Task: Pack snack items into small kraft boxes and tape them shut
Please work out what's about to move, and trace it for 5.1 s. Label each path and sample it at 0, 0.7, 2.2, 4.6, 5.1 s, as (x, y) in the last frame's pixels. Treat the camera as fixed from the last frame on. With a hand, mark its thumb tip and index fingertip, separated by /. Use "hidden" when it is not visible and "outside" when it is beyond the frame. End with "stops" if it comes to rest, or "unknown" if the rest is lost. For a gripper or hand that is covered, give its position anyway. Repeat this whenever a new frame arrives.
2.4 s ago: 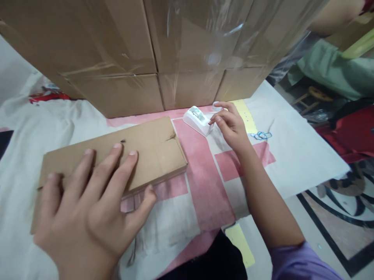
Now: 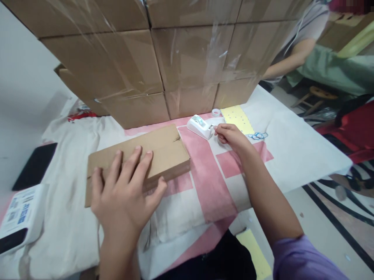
small kraft box with flat flaps: (139, 163) (139, 163) (139, 163) (167, 196) (172, 181)
strip of clear tape: (214, 131) (215, 132) (157, 212) hidden hidden
left hand: (161, 177)/(151, 151) (160, 176)/(151, 152) (162, 214)/(169, 222) unknown
right hand: (212, 128)/(217, 134) (214, 130)/(217, 137) (160, 220)/(169, 207) (175, 210)/(189, 200) (177, 185)/(185, 175)

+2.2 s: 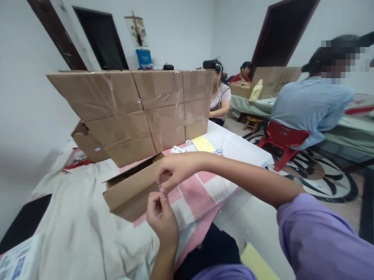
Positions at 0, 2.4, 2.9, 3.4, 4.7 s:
small kraft box with flat flaps: (136, 191) (161, 192) stops
right hand: (162, 191)/(165, 187) (169, 193)/(175, 185) (168, 187)/(172, 181) (169, 182)/(171, 178) (164, 177)/(173, 173)

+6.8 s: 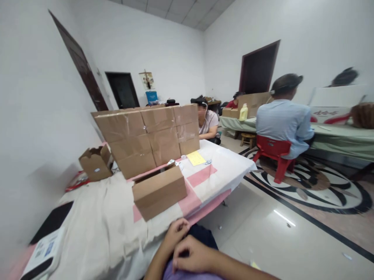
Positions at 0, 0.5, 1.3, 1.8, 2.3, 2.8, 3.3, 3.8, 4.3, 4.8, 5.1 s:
small kraft box with flat flaps: (160, 192) (160, 192) (159, 183) (161, 185) (162, 186) (161, 186) (160, 184) (160, 188) stops
left hand: (192, 226)/(189, 231) (179, 219)/(183, 218) (155, 181)/(157, 179) (156, 183)/(159, 179) (165, 181)/(160, 178) (166, 179)/(159, 177) (164, 179)/(165, 177) (166, 179)/(166, 177) (165, 179)/(166, 175) (163, 180)/(163, 177) (164, 182)/(163, 175)
right hand: (175, 267)/(175, 275) (174, 213)/(177, 219) (170, 170)/(165, 169) (170, 174)/(165, 169) (169, 173)/(165, 172) (167, 174)/(165, 172) (171, 174)/(165, 170) stops

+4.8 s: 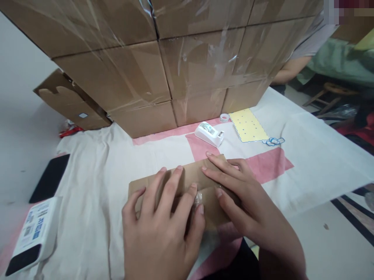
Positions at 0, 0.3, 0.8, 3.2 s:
small kraft box with flat flaps: (182, 198) (181, 198) (178, 201) (308, 81)
left hand: (199, 204)/(197, 189) (199, 208)/(197, 186) (202, 215)/(199, 191) (199, 205)/(202, 187)
right hand: (219, 191)/(200, 168) (219, 191)/(200, 168) (219, 190)/(201, 169) (291, 87)/(295, 77)

